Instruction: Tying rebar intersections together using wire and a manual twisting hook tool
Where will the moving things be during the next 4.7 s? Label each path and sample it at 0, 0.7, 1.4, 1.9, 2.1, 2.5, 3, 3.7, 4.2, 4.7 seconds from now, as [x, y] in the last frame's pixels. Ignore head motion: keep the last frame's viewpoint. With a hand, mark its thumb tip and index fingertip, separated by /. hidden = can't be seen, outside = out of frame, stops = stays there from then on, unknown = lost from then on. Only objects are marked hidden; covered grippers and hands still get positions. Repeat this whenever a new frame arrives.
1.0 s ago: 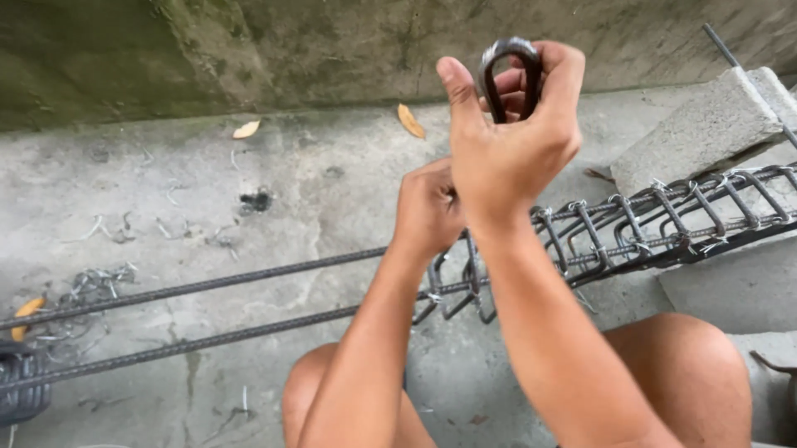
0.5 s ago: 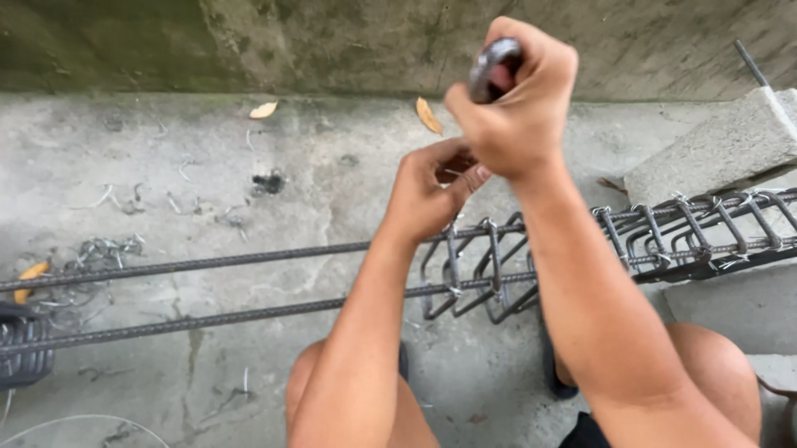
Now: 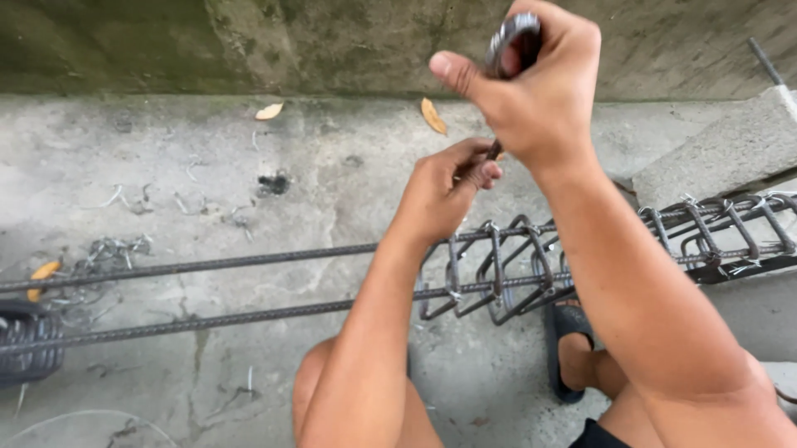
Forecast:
loop-handled rebar twisting hook: [498, 143] [447, 126] [428, 147] [448, 178] [478, 186] [490, 216] [551, 229] [519, 178] [573, 149] [586, 161]
left hand: [488, 173]/[497, 151] [442, 236]/[450, 226] [445, 208]/[459, 147] [461, 203]/[455, 178] [469, 217]/[474, 196] [487, 229]/[499, 203] [509, 238]/[517, 204] [490, 224]/[485, 188] [526, 175]/[531, 133] [552, 186]/[559, 185]
right hand: [436, 59]/[509, 78] [330, 58]/[377, 31] [412, 118]/[379, 85] [516, 188]/[442, 175] [556, 193]/[486, 206] [493, 266]/[587, 244] [597, 236]/[643, 204] [567, 121]/[578, 120] [628, 108]/[647, 146] [606, 170]/[632, 143]

